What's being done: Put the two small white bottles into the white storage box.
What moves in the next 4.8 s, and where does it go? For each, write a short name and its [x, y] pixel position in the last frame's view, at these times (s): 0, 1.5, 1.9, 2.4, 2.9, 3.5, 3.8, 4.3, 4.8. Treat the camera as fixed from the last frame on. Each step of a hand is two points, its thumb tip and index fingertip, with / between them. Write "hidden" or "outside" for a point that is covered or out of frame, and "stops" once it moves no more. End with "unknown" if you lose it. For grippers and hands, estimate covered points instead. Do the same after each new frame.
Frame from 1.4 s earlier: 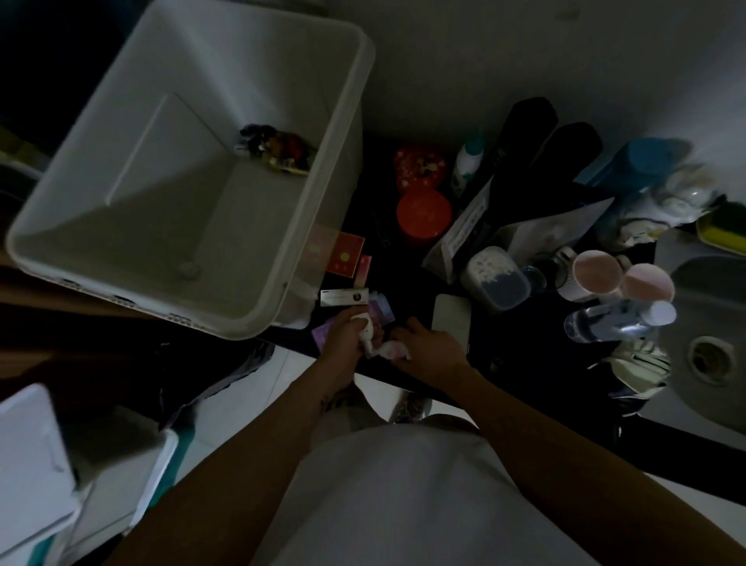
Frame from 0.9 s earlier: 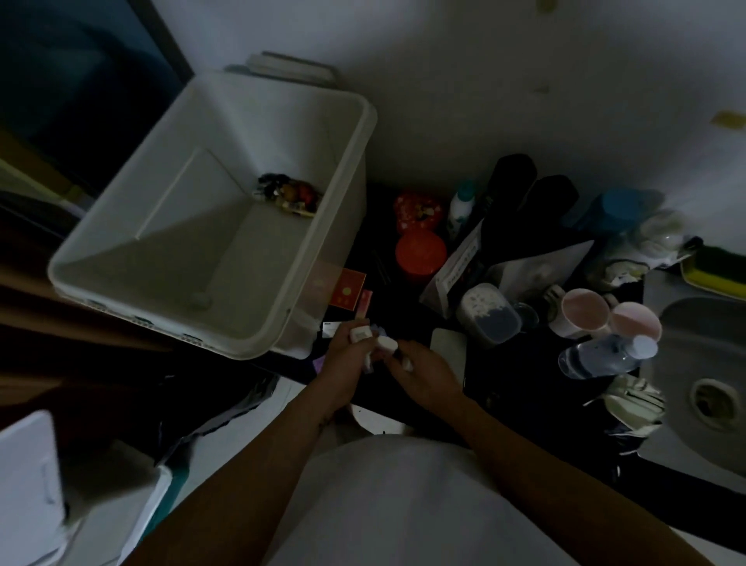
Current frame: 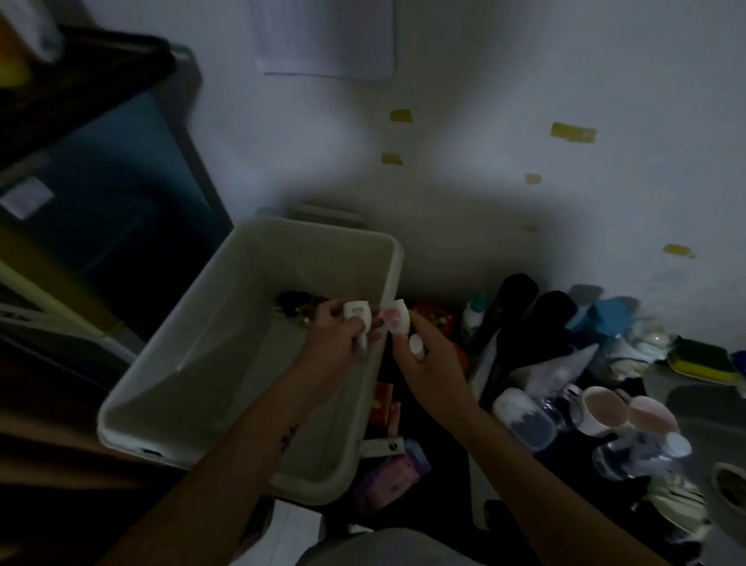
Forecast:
small white bottle: [358, 317] [272, 319] stops
small white bottle: [397, 320] [298, 314] [293, 310] [302, 322] [297, 322] [289, 318] stops
left hand: [360, 324]/[355, 304] [272, 318]/[279, 319] [272, 318]/[278, 323] [277, 329]/[283, 327] [283, 326]/[290, 329] [278, 322]/[292, 324] [274, 327]/[284, 329] [280, 308]/[290, 304] [314, 280]/[323, 268]
right hand: [396, 325]/[383, 320] [277, 307]/[284, 316] [272, 305]/[277, 308] [284, 322]/[297, 313] [288, 318]/[295, 312] [277, 310]/[284, 310] [275, 308]/[284, 314] [292, 306]/[296, 294] [345, 275]/[348, 254]

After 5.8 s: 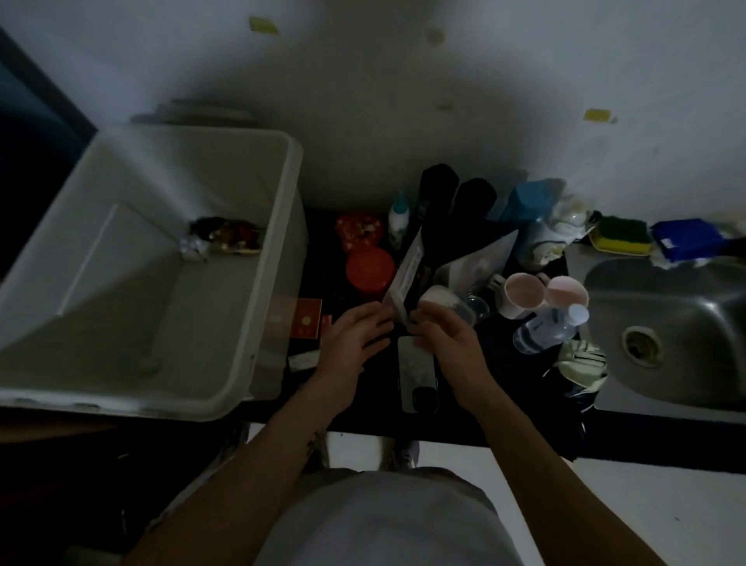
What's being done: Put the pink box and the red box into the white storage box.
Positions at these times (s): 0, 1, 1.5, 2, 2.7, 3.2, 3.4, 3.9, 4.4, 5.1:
small pink box: [318, 382] [323, 387] [325, 378] [326, 382] [322, 385] [325, 379] [317, 376] [304, 367] [302, 366] [312, 335]
white rectangular box: [305, 361] [305, 361] [305, 361] [305, 361] [307, 354] [333, 345] [353, 341] [337, 327] [328, 326] [357, 314]
slim coral cosmetic box: [325, 326] [325, 326] [325, 326] [325, 326] [325, 326] [325, 326] [325, 326] [325, 326] [323, 328] [335, 313]
left hand: [374, 320]/[382, 309] [310, 405]/[310, 388] [323, 397]/[318, 373] [328, 403]/[319, 382] [317, 405]/[313, 389] [318, 400]/[311, 380] [325, 394]/[305, 378] [316, 373]/[303, 369] [309, 374]/[298, 364] [322, 340]/[310, 326]
right hand: [423, 325]/[417, 308] [343, 382]/[340, 367] [327, 387]/[342, 351] [331, 386]/[343, 368] [323, 354]/[334, 349] [347, 338]/[352, 335] [357, 325]/[355, 325] [331, 337]/[335, 338] [318, 328]/[334, 335] [328, 307]/[346, 325]

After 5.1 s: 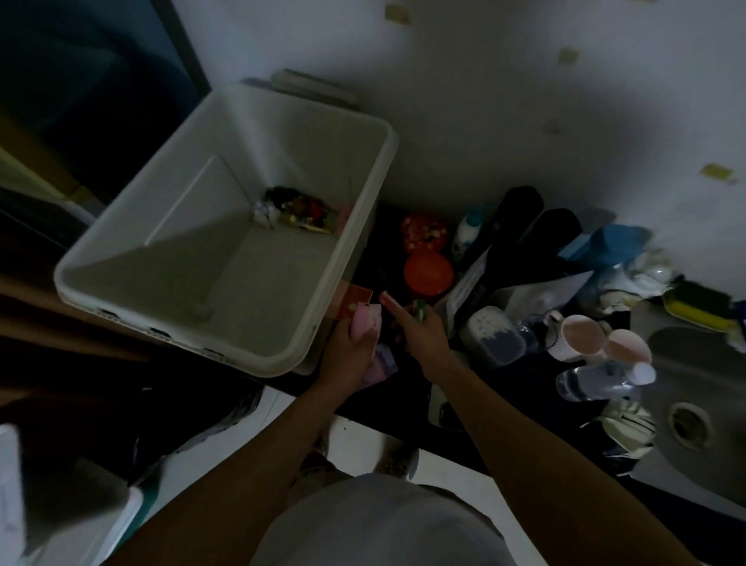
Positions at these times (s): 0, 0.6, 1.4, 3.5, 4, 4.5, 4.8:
small pink box: [365, 322] [386, 237] [274, 182] hidden hidden [290, 245] [292, 243]
white rectangular box: [418, 313] [445, 260] [304, 182] [301, 231] [296, 230] [292, 229] [288, 226]
slim coral cosmetic box: [393, 307] [420, 240] [293, 177] [324, 233] stops
left hand: [374, 329]/[363, 313] [394, 236]/[386, 224] [254, 170]/[258, 168] unknown
right hand: [388, 299]/[400, 322] [411, 268]/[417, 266] [279, 162]/[281, 189] [285, 220]/[295, 227] unknown

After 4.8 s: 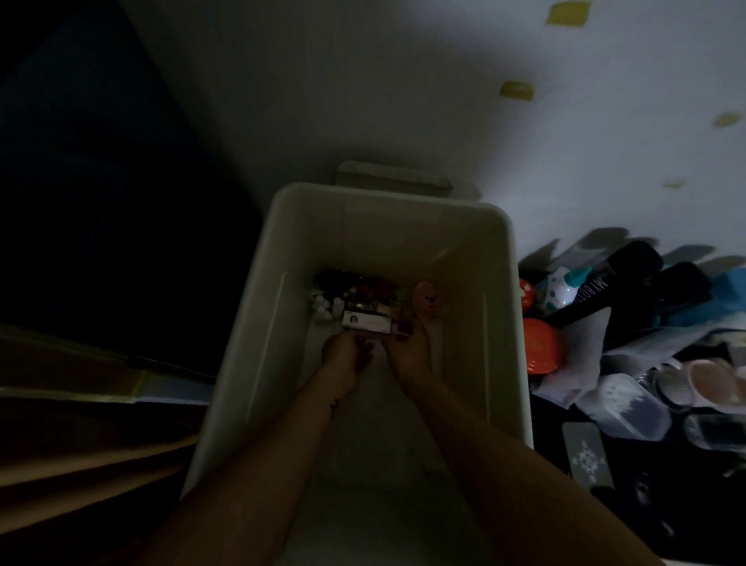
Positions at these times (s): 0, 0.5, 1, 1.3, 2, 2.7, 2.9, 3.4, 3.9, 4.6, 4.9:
left hand: [369, 340]/[372, 333] [372, 317]/[380, 308] [469, 310]/[474, 303] [582, 346]/[598, 342] [555, 476]/[554, 467] [499, 517]/[479, 495] [506, 514]/[490, 494] [510, 501]/[495, 493] [504, 509]/[479, 472] [507, 505]/[503, 488] [505, 508]/[499, 477]
right hand: [383, 333]/[391, 319] [402, 329]/[411, 307] [526, 340]/[536, 294] [623, 366]/[621, 333] [587, 449]/[572, 429] [528, 465]/[521, 448] [537, 476]/[523, 448] [518, 484]/[512, 437] [516, 482]/[503, 438] [530, 480]/[521, 465] [538, 483]/[524, 465]

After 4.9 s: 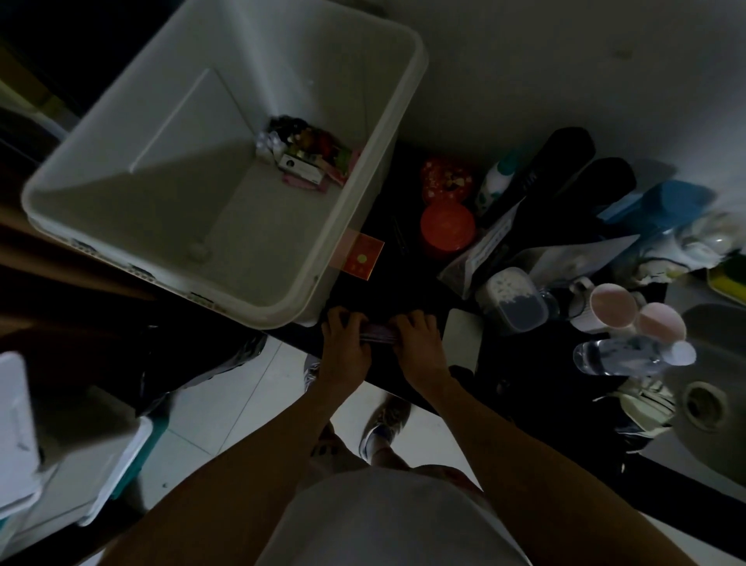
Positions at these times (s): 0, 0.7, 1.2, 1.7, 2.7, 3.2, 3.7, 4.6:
flat purple-pink packet: [378, 334] [382, 322] [374, 299] [350, 304] [359, 290] [401, 239] [356, 140] [248, 155]
red box with gold trim: [362, 256] [362, 256] [362, 256] [363, 252] [401, 277] [468, 223] [436, 116] [272, 137]
left hand: [359, 348]/[364, 325] [367, 328]/[363, 323] [369, 312]/[370, 315] [352, 314]/[349, 316] [365, 294]/[364, 308] [406, 238]/[414, 253] [359, 137]/[376, 143] [241, 155]/[249, 145]
right hand: [398, 341]/[394, 326] [402, 329]/[398, 322] [388, 298]/[392, 268] [378, 293]/[355, 266] [391, 316]/[408, 274] [434, 255]/[469, 213] [401, 162]/[450, 128] [261, 170]/[304, 134]

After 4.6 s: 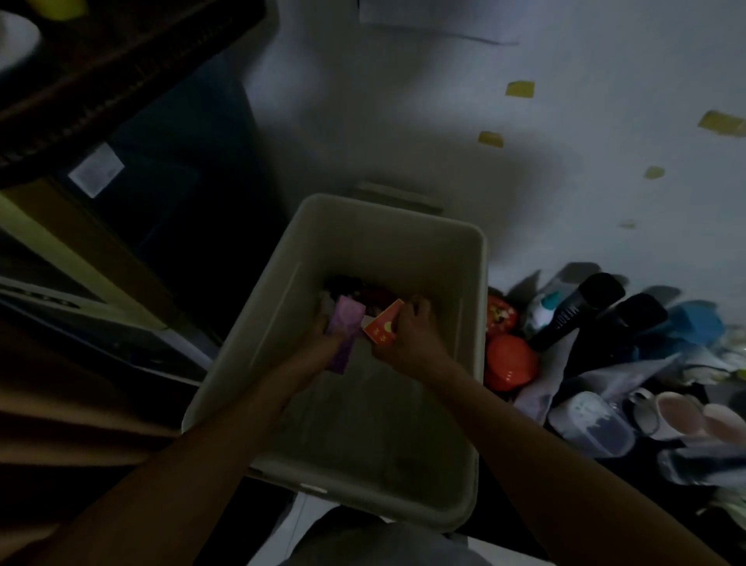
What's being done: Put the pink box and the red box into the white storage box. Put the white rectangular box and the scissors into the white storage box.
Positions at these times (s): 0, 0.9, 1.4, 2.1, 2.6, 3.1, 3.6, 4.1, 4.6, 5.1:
flat purple-pink packet: [343, 330] [329, 336] [327, 337] [321, 339] [315, 344] stops
red box with gold trim: [385, 323] [339, 345] [335, 341] [341, 344] [338, 344] [336, 346] [328, 340] [320, 332] stops
left hand: [343, 335]/[344, 322] [334, 333]/[326, 330] [335, 348]/[319, 333] [330, 381]/[331, 355] [329, 382]/[324, 347] [329, 377]/[321, 342] [334, 365]/[316, 333] [324, 366]/[325, 350] [329, 369]/[332, 351] [360, 334]/[367, 317]
right hand: [372, 349]/[399, 311] [334, 358]/[346, 332] [333, 357]/[342, 332] [345, 376]/[347, 354] [335, 360]/[343, 353] [328, 358]/[345, 327] [318, 353]/[336, 325] [329, 355]/[330, 351] [345, 361]/[338, 336] [384, 334]/[376, 302]

